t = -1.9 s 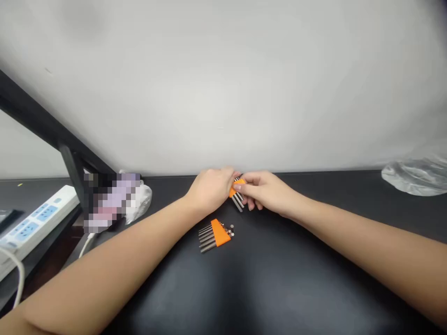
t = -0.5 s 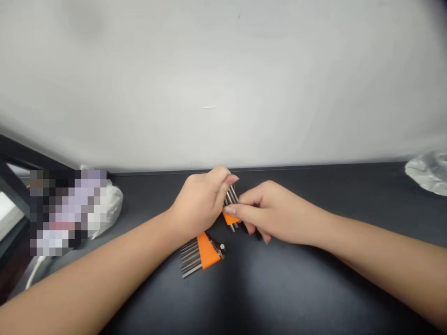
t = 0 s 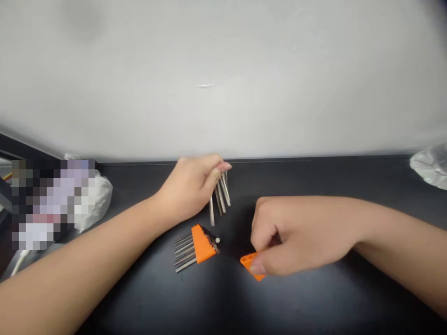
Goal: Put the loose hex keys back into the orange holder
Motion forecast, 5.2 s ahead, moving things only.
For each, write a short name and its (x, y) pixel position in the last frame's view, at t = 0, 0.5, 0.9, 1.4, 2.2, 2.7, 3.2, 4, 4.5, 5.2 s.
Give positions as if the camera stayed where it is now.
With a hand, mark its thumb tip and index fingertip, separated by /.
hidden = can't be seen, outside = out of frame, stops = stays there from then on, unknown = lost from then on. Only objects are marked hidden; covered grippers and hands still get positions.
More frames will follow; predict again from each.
orange hex key holder: (253, 265) (245, 162) (238, 166) (215, 148) (214, 160) (215, 157) (218, 159) (222, 163) (226, 176) (226, 178)
large silver hex key: hidden hidden hidden (220, 189) (235, 167) (239, 162) (240, 157) (239, 168) (240, 179) (226, 185)
long thick silver hex key: (212, 210) (224, 248) stops
left hand: (226, 164)/(217, 182) (247, 205)/(236, 204) (242, 177)/(235, 175) (216, 153)/(216, 149) (222, 167)/(213, 160) (222, 163)/(217, 148) (223, 164)/(222, 145) (228, 168)/(230, 148) (229, 185)/(237, 154) (232, 188)/(238, 153)
right hand: (257, 268)/(305, 263) (241, 168)/(240, 176) (230, 178)/(236, 183) (235, 204)/(218, 204) (245, 165)/(250, 174) (251, 153)/(251, 161) (254, 147)/(249, 153) (244, 160)/(234, 166) (242, 172)/(231, 166) (238, 185)/(241, 183)

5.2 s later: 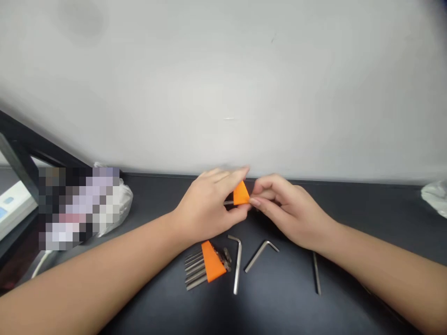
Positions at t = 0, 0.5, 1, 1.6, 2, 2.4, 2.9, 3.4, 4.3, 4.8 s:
orange hex key holder: (241, 195) (234, 185) (234, 181) (237, 185) (237, 186) (235, 185) (237, 188) (241, 191) (240, 188) (249, 198)
large silver hex key: (241, 201) (235, 192) (236, 189) (239, 193) (239, 193) (237, 193) (239, 196) (240, 200) (240, 197) (247, 206)
long thick silver hex key: (238, 263) (236, 265) (247, 244) (271, 183) (262, 178) (260, 180) (253, 188) (253, 191) (254, 189) (251, 200)
left hand: (246, 204)/(253, 172) (239, 194)/(242, 162) (242, 196)/(241, 154) (243, 198)/(244, 161) (242, 198)/(245, 163) (241, 197)/(242, 163) (242, 198)/(242, 167) (246, 201)/(251, 166) (240, 200)/(248, 170) (253, 210)/(259, 178)
right hand: (252, 202)/(255, 200) (258, 256)/(243, 258) (269, 256)/(272, 263) (281, 177)/(270, 176) (276, 171)/(267, 173) (278, 174)/(266, 174) (263, 183)/(249, 179) (255, 197)/(238, 184) (265, 189)/(265, 189) (256, 197)/(262, 205)

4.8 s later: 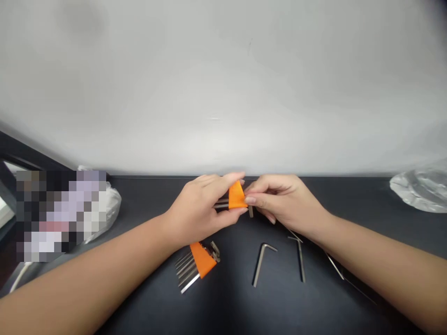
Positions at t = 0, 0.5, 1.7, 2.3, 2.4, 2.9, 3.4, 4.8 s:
orange hex key holder: (237, 196) (230, 183) (233, 187) (234, 185) (234, 186) (230, 182) (232, 183) (234, 186)
large silver hex key: (235, 205) (232, 191) hidden hidden hidden hidden hidden hidden
long thick silver hex key: (239, 198) (235, 186) (241, 192) (243, 191) (244, 190) hidden hidden hidden
medium silver hex key: (259, 262) hidden (254, 187) (254, 210) (255, 211) (257, 175) (252, 178) (244, 186)
left hand: (241, 208)/(245, 177) (235, 198)/(236, 165) (239, 201)/(240, 169) (238, 199)/(239, 166) (239, 200)/(239, 166) (232, 194)/(236, 164) (235, 196)/(237, 165) (236, 198)/(240, 167)

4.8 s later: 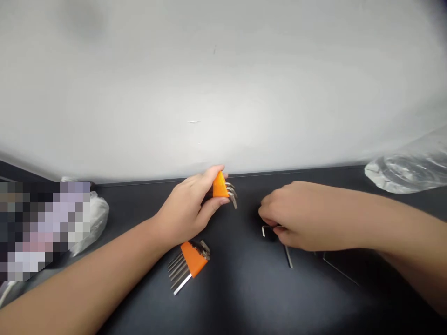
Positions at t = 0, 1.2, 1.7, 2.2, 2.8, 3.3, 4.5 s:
orange hex key holder: (220, 186) (219, 186) (219, 186) (223, 191) (224, 191) (225, 195) (227, 198)
medium-small steel hex key: (288, 255) (241, 176) (238, 182) (236, 186) (231, 185) hidden hidden
small silver hex key: (266, 228) (266, 228) (266, 228) (266, 228) (266, 228) (243, 184) (243, 174)
left hand: (223, 198)/(225, 168) (223, 198)/(225, 168) (223, 198)/(225, 168) (229, 204)/(233, 177) (229, 204)/(232, 173) (231, 211)/(228, 175) (234, 216)/(231, 182)
right hand: (279, 225)/(288, 231) (250, 171)/(250, 173) (248, 180)/(251, 184) (240, 183)/(239, 186) (253, 211)/(255, 211) (251, 190)/(245, 186) (255, 179)/(249, 177)

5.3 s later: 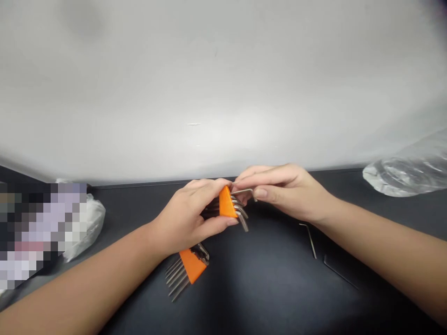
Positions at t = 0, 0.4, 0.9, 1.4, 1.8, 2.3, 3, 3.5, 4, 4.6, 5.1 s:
orange hex key holder: (227, 204) (231, 212) (229, 209) (223, 199) (226, 205) (226, 207) (238, 219) (232, 220) (221, 212) (228, 211) (228, 212)
small silver hex key: (243, 192) (239, 201) hidden hidden hidden hidden hidden hidden hidden hidden hidden
thin silver hex key: (310, 239) (310, 239) (316, 254) (254, 206) (239, 189) (238, 192) (245, 205) hidden hidden hidden hidden
thinnest dark hex key: (337, 273) (337, 273) (337, 273) (337, 273) (337, 273) (337, 273) (337, 273) (337, 273) (295, 236) (244, 192) (239, 195)
left hand: (236, 222)/(238, 192) (238, 231)/(239, 199) (235, 226)/(236, 193) (229, 213)/(228, 187) (231, 218)/(231, 191) (229, 218)/(232, 191) (242, 229)/(244, 198) (236, 229)/(240, 197) (229, 225)/(228, 185) (230, 222)/(234, 196) (231, 223)/(236, 199)
right hand: (253, 198)/(237, 188) (238, 200)/(241, 204) (309, 229)/(323, 236) (260, 197)/(265, 195) (245, 185)/(253, 186) (248, 189)/(249, 180) (243, 203)/(247, 200) (315, 242)/(322, 236) (271, 229)/(274, 228) (251, 190)/(255, 188) (249, 193)/(248, 189)

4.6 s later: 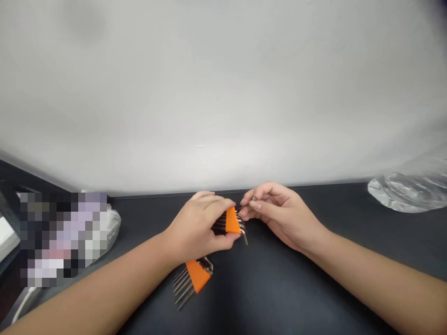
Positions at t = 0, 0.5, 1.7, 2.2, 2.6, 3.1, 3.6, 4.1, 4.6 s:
orange hex key holder: (233, 221) (232, 222) (233, 224) (235, 226) (238, 229) (245, 245) (256, 250) hidden hidden
full hex key set in orange holder: (195, 278) (195, 278) (195, 278) (195, 278) (195, 278) (195, 278) (195, 278) (233, 234) (239, 226)
thinnest dark hex key: (247, 204) (243, 207) (241, 213) (244, 213) hidden hidden hidden hidden hidden
left hand: (235, 232)/(238, 208) (236, 234)/(240, 211) (239, 236)/(242, 209) (242, 239)/(246, 209) (241, 238)/(248, 212) (221, 210)/(230, 194) (215, 201)/(223, 191) (242, 251)/(228, 231) (234, 230)/(234, 227)
right hand: (253, 203)/(257, 200) (252, 205)/(251, 202) (245, 222)/(238, 213) (252, 214)/(245, 215) (244, 218)/(243, 216) (258, 248)/(256, 251) (227, 304)/(202, 280) (247, 235)/(245, 244) (261, 222)/(259, 225)

